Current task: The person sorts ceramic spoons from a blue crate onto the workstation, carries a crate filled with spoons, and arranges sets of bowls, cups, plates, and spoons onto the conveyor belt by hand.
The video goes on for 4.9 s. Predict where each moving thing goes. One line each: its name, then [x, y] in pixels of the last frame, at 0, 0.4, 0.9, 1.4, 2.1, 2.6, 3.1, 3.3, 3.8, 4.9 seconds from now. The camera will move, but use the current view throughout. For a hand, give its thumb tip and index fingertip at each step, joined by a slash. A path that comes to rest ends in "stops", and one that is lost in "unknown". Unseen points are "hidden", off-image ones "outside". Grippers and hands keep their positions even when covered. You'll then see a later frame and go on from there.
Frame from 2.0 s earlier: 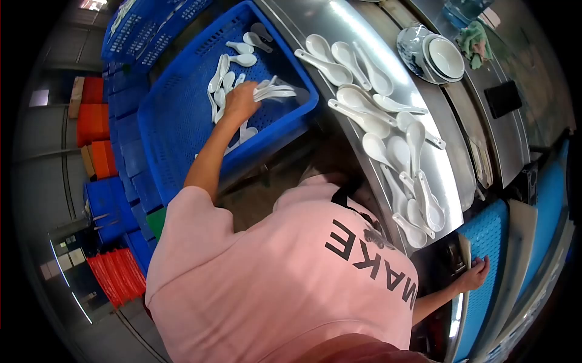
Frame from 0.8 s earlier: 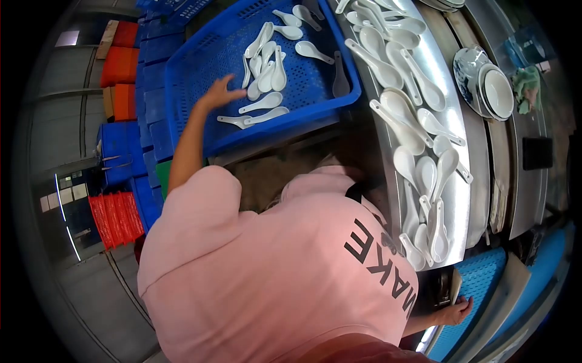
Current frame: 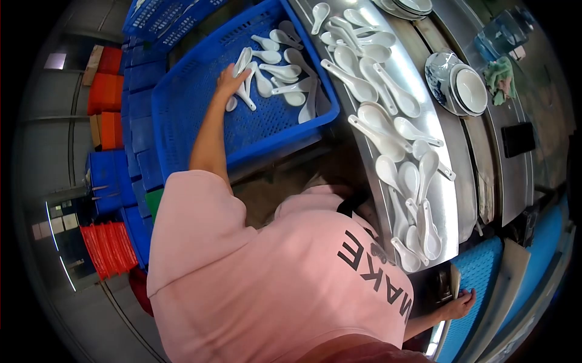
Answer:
bunch of white ceramic spoons: [246, 71] [285, 44] [286, 39] [289, 0] outside outside stops
left hand: [250, 71]/[232, 62] [303, 61]/[279, 53] [299, 67]/[289, 54] outside outside [284, 36]/[280, 28] [300, 83]/[284, 69] [305, 84]/[299, 63] [309, 92]/[301, 81] [309, 95]/[302, 69]

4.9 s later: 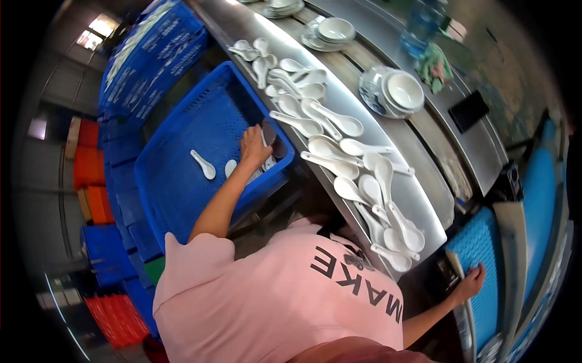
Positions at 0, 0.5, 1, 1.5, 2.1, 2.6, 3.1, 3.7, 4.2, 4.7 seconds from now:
white ceramic spoon: [204, 165] [208, 164] [241, 164] hidden hidden hidden hidden hidden hidden hidden
left hand: [269, 145]/[257, 123] [212, 167]/[206, 162] [251, 176]/[243, 166] [268, 146]/[255, 126] [267, 141]/[257, 128] stops
right hand: [479, 269]/[481, 264] [478, 268]/[480, 262] [478, 268]/[479, 262] [478, 269]/[480, 263] [479, 270]/[480, 264] [479, 271]/[481, 265] [479, 271]/[481, 265] [479, 271]/[481, 265] [480, 270]/[483, 265] [488, 279]/[490, 276]

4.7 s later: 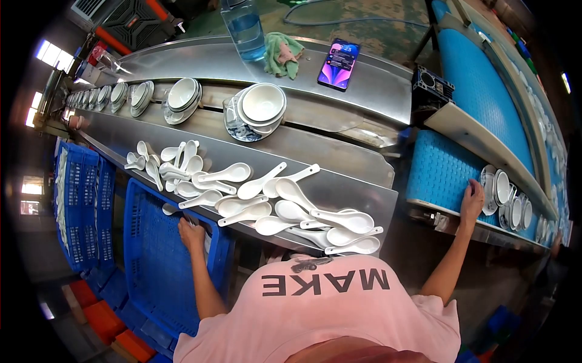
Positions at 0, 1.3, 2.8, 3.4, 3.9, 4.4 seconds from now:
left hand: [195, 221]/[185, 219] [197, 219]/[184, 218] [198, 219]/[185, 219] [195, 224]/[182, 220] [330, 103]/[327, 79] [339, 96]/[335, 79]
right hand: [471, 186]/[472, 181] [471, 187]/[472, 181] [471, 187]/[471, 181] [465, 204]/[466, 198] [368, 216]/[367, 208] [367, 217]/[366, 209]

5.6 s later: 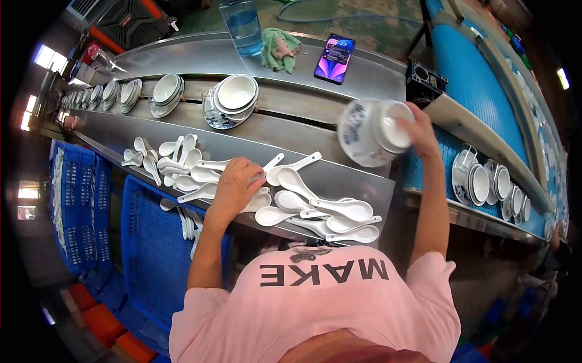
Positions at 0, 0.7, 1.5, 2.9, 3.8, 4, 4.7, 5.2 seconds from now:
plate, bowl and cup set: [375, 132] [137, 83] stops
plate, bowl and cup set: [471, 180] [454, 168] [363, 128] [156, 86] stops
plate, bowl and cup set: [497, 181] [497, 181] [497, 181] [370, 140] [166, 87] stops
plate, bowl and cup set: [513, 202] [513, 202] [513, 202] [513, 202] [455, 168] [439, 158] [348, 127] [201, 93]
plate, bowl and cup set: [525, 208] [525, 208] [525, 208] [525, 208] [525, 208] [525, 208] [525, 208] [464, 173]
white ceramic spoon: [215, 165] [215, 165] [215, 165] [237, 165] [207, 120] hidden hidden hidden
white ceramic spoon: [296, 166] [296, 166] [296, 166] [296, 166] [296, 166] [296, 166] [230, 130] hidden
white ceramic spoon: [296, 183] [296, 183] [296, 183] [296, 183] [296, 183] [296, 183] [296, 183] [309, 184]
left hand: [261, 181]/[260, 174] [281, 175]/[277, 166] [280, 186]/[273, 176] [243, 161]/[240, 155] [209, 123]/[202, 121] [229, 152]/[224, 138] [223, 133]/[221, 132] [298, 183]/[302, 172]
right hand: [399, 123]/[396, 107] [468, 150]/[465, 131] [391, 124]/[385, 106] [401, 135]/[395, 118] [473, 167]/[468, 150] [459, 167]/[456, 149] [383, 121]/[383, 107] [476, 183]/[483, 166]

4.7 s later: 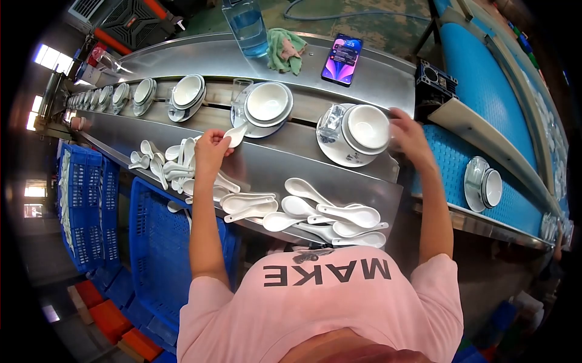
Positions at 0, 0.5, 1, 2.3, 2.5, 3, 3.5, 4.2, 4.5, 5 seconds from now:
plate, bowl and cup set: [356, 133] [198, 100] stops
plate, bowl and cup set: [483, 185] [472, 179] [419, 157] [280, 111] stops
white ceramic spoon: [305, 190] [316, 191] [286, 143] hidden hidden hidden hidden hidden hidden hidden
white ceramic spoon: hidden hidden hidden [294, 164] [286, 150] [305, 112] [295, 119] [281, 130] [281, 130] hidden
left hand: [229, 138]/[227, 137] [305, 189]/[309, 178] [281, 149]/[277, 139] [294, 164]/[297, 147] [277, 149]/[269, 152] [322, 107]/[319, 105] [360, 60]/[348, 41] [280, 75]/[270, 55] [223, 156]/[215, 144] [291, 202]/[295, 185]
right hand: [391, 126]/[392, 111] [485, 189]/[492, 171] [443, 161]/[443, 143] [392, 219]/[392, 213] [368, 204]/[369, 197] [370, 204]/[370, 198] [468, 194]/[469, 187] [464, 191]/[463, 185] stops

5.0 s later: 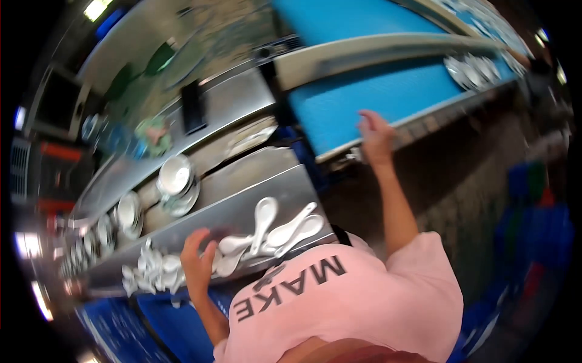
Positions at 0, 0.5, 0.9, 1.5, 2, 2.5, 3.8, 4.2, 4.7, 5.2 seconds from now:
plate, bowl and cup set: [461, 73] [461, 73] [461, 73] [461, 73] [461, 73] [461, 73] [461, 73] [461, 73] [461, 73] [360, 98]
bunch of white ceramic spoons: hidden hidden hidden [198, 298] [188, 311] [219, 216] [213, 214] stops
small bunch of white ceramic spoons: hidden hidden hidden hidden [218, 320] hidden [212, 315] [200, 307] [183, 306] [190, 316]
left hand: [214, 248]/[206, 233] [288, 243]/[291, 224] [249, 256]/[245, 240] [206, 295]/[187, 302] [195, 311]/[195, 314] [206, 236]/[201, 223] [224, 319]/[217, 318] [209, 310]/[210, 307] [187, 303]/[184, 305] [182, 311]/[187, 305]
right hand: [363, 121]/[361, 114] [366, 119]/[361, 117] [361, 119]/[356, 112] [355, 121]/[352, 116] [355, 122]/[353, 115] [356, 122]/[353, 115] [303, 201]/[301, 195] [293, 197]/[292, 192] [400, 101]/[406, 97] [371, 112]/[368, 93]

